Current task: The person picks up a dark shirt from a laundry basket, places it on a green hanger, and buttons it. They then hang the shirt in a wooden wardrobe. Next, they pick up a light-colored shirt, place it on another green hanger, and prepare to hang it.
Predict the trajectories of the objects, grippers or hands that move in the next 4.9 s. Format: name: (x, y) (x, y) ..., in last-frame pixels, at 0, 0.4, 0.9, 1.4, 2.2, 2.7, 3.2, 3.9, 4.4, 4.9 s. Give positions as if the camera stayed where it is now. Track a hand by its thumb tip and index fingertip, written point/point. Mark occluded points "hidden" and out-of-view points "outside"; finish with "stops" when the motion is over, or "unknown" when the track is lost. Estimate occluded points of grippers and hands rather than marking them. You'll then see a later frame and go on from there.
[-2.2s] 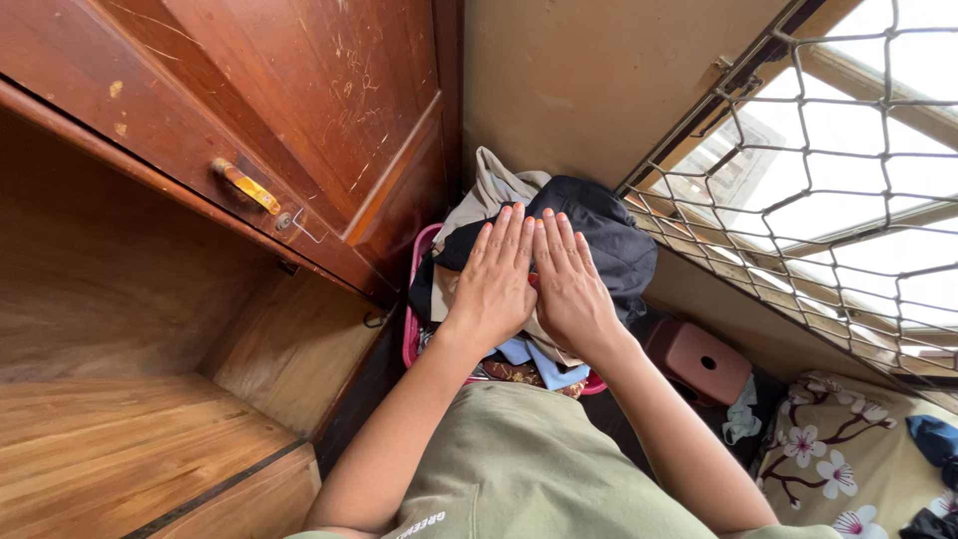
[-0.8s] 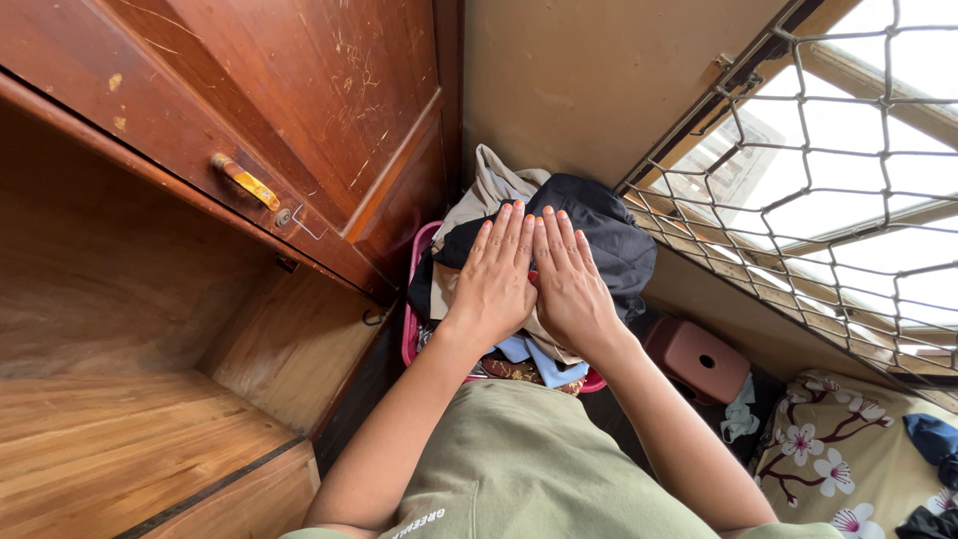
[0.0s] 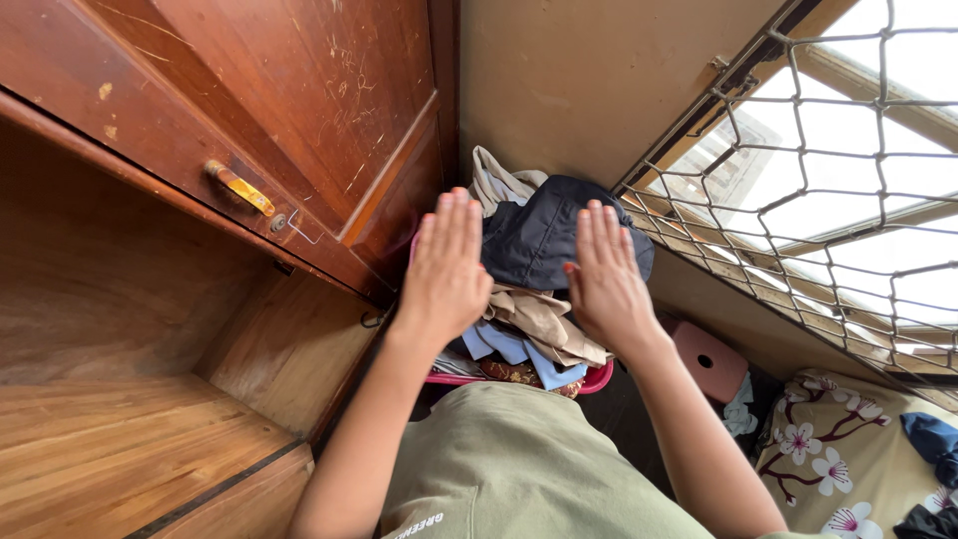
dark navy collared shirt: (542, 237) (542, 237) (542, 237) (542, 237) (585, 247) (585, 287) (517, 328) (475, 342) (507, 320) (490, 307)
left hand: (477, 261)/(468, 198) (399, 266)/(372, 205) (444, 272)/(427, 219) (475, 294)/(461, 262) (523, 307)/(520, 309) (517, 311)/(529, 305) (515, 288)/(527, 292) (431, 333)/(417, 313) (479, 367)/(464, 334) (338, 247)/(339, 244)
right hand: (568, 263)/(588, 211) (627, 268)/(657, 222) (578, 282)/(603, 238) (516, 306)/(529, 273) (525, 332)/(532, 290) (546, 344)/(522, 303) (553, 343)/(538, 243) (515, 314)/(509, 315) (561, 253)/(546, 257) (608, 253)/(609, 223)

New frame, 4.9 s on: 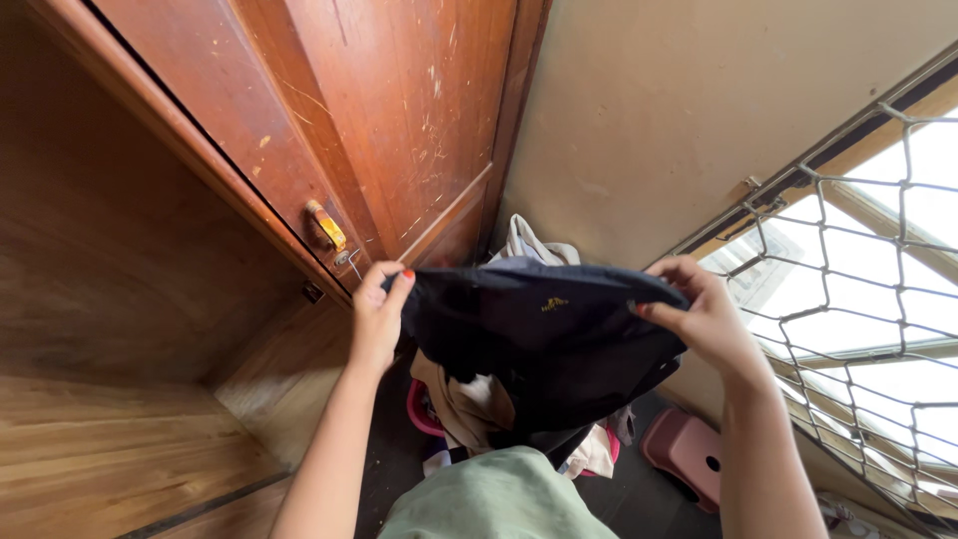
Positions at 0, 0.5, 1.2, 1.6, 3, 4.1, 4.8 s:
dark navy collared shirt: (539, 341) (515, 329) (499, 373) (518, 367) (510, 353) (541, 292) (474, 335)
left hand: (410, 274)/(411, 272) (397, 236)/(380, 223) (443, 280)/(438, 271) (485, 313)/(487, 285) (418, 287)/(404, 282) (358, 249)/(373, 229) (546, 334)/(555, 313)
right hand: (643, 309)/(646, 284) (660, 285)/(655, 268) (547, 341)/(541, 339) (570, 302)/(568, 296) (626, 318)/(627, 309) (763, 265)/(757, 258) (561, 334)/(562, 325)

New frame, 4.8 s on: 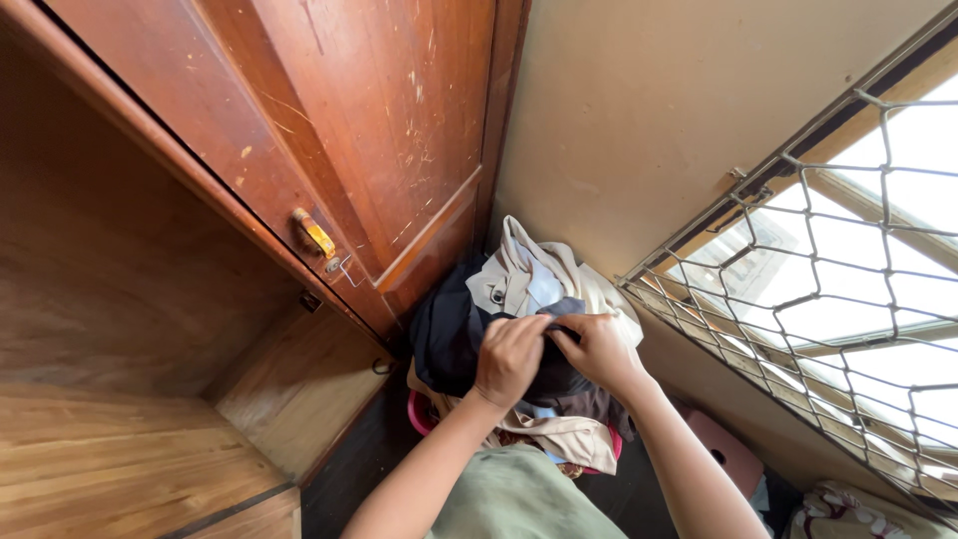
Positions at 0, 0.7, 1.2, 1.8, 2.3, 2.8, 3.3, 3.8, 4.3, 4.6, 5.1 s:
dark navy collared shirt: (464, 337) (524, 341) (472, 338) (435, 345) (373, 322) (308, 318) (375, 319) (241, 241) (491, 381) (482, 394) (462, 342)
left hand: (536, 334)/(545, 313) (402, 329)/(407, 296) (392, 219)/(415, 174) (314, 266)/(392, 219) (160, 234)/(215, 182) (40, 243)/(84, 189) (293, 241)/(341, 194) (217, 238)/(226, 181) (489, 330)/(498, 296) (499, 361)/(515, 338) (376, 308)/(398, 280)
right hand: (551, 334)/(553, 325) (641, 306)/(639, 299) (492, 473)/(487, 463) (519, 327)/(512, 307) (575, 327)/(564, 306) (633, 337)/(633, 324) (559, 344)/(549, 344) (497, 358)/(492, 354) (514, 341)/(513, 344) (514, 351)/(513, 356) (601, 345)/(592, 338)

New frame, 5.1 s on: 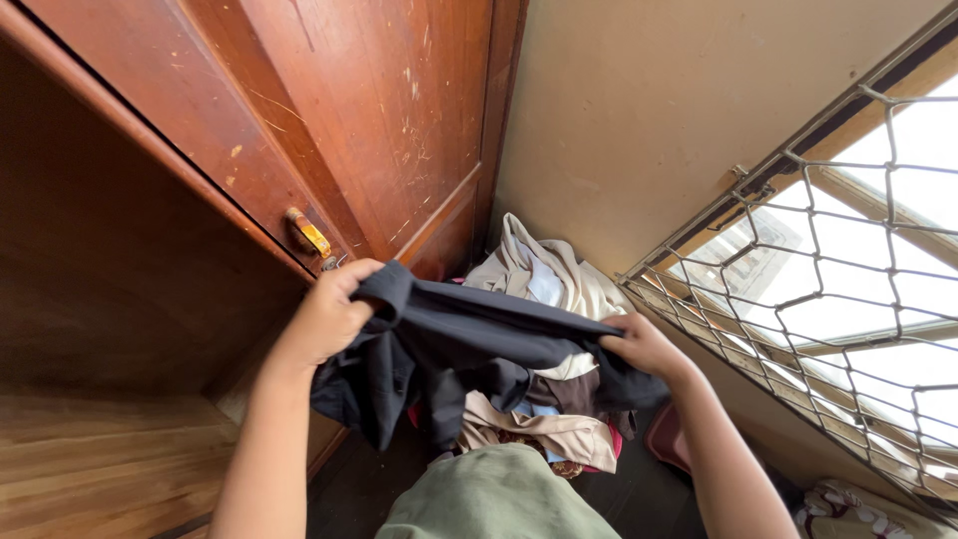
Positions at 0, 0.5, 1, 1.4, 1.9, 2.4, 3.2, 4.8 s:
dark navy collared shirt: (464, 341) (467, 323) (521, 356) (497, 328) (526, 295) (526, 332) (508, 325) (260, 513)
left hand: (377, 307)/(400, 280) (408, 291)/(421, 262) (496, 303)/(496, 250) (399, 263)/(423, 252) (415, 282)/(379, 240) (414, 341)/(419, 303) (530, 351)/(540, 336) outside
right hand: (603, 343)/(594, 337) (604, 331)/(624, 309) (556, 339)/(559, 305) (634, 328)/(632, 305) (735, 312)/(754, 276) (641, 340)/(629, 319) (595, 331)/(585, 316) (159, 338)/(156, 336)

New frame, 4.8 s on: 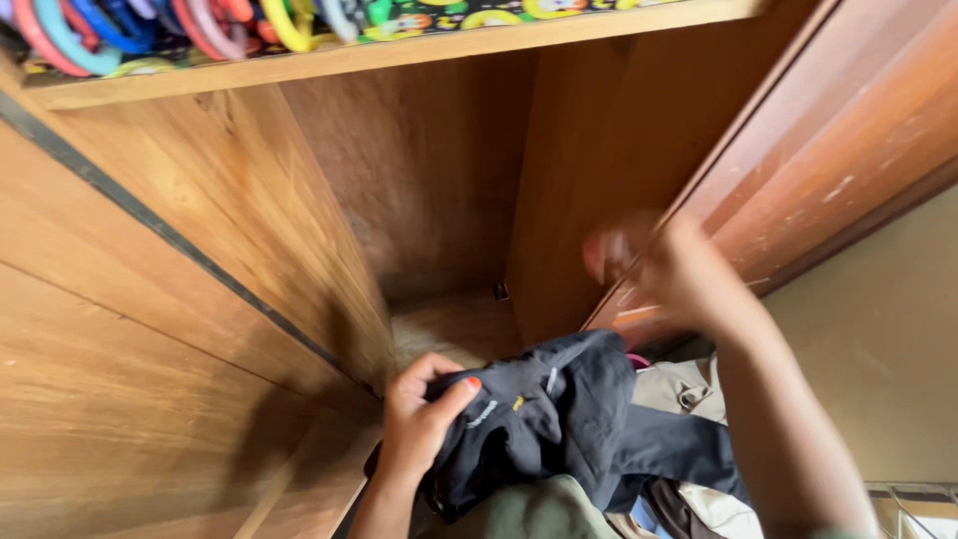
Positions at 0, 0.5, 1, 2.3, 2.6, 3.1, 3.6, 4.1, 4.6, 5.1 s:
dark navy collared shirt: (546, 419) (538, 434) (543, 428) (631, 395) (667, 419) (670, 399) (678, 416) (703, 462) (598, 407) (652, 423)
green plastic hanger: hidden outside outside (849, 504) (768, 437) outside outside outside (793, 445) (714, 377)
left hand: (473, 382)/(469, 382) (503, 390)/(491, 390) (509, 369)/(502, 362) (673, 279)/(680, 266) (715, 324)/(724, 318) (753, 495)/(778, 476) outside (781, 472)/(758, 423) (711, 386)/(692, 337) (656, 331)/(646, 315)
right hand: (612, 263)/(605, 259) outside outside outside outside outside outside/(723, 532) outside/(779, 512) (721, 469)/(712, 459) (819, 444)/(800, 451)

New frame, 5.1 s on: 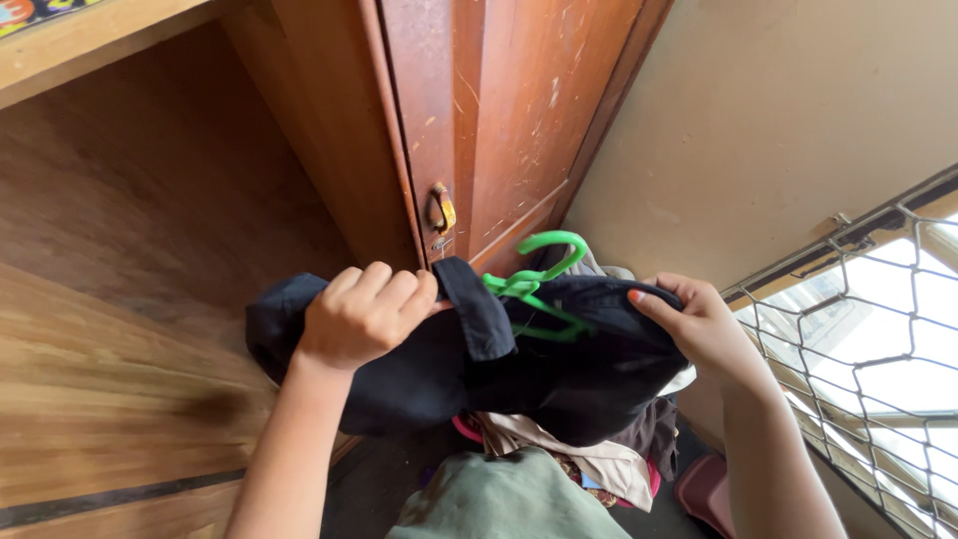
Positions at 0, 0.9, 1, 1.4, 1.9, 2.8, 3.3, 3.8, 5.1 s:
dark navy collared shirt: (486, 367) (503, 332) (516, 338) (526, 348) (515, 340) (506, 349) (506, 364) (473, 358) (476, 356)
green plastic hanger: (519, 293) (535, 278) (549, 268) (554, 258) (540, 281) (529, 269) (537, 297) (472, 269) (462, 266)
left hand: (439, 287)/(418, 278) (425, 303)/(416, 293) (445, 327)/(431, 315) (526, 297)/(498, 267) (489, 242)/(479, 245) (457, 300)/(456, 276) (455, 335)/(447, 320) (397, 302)/(392, 299) (468, 346)/(412, 350)
right hand: (632, 297)/(626, 310) (616, 295)/(622, 279) (628, 285)/(634, 271) (629, 282)/(638, 270) (617, 295)/(625, 283) (606, 291)/(606, 270) (583, 307)/(586, 292) (511, 275)/(510, 272) (526, 292)/(526, 266)

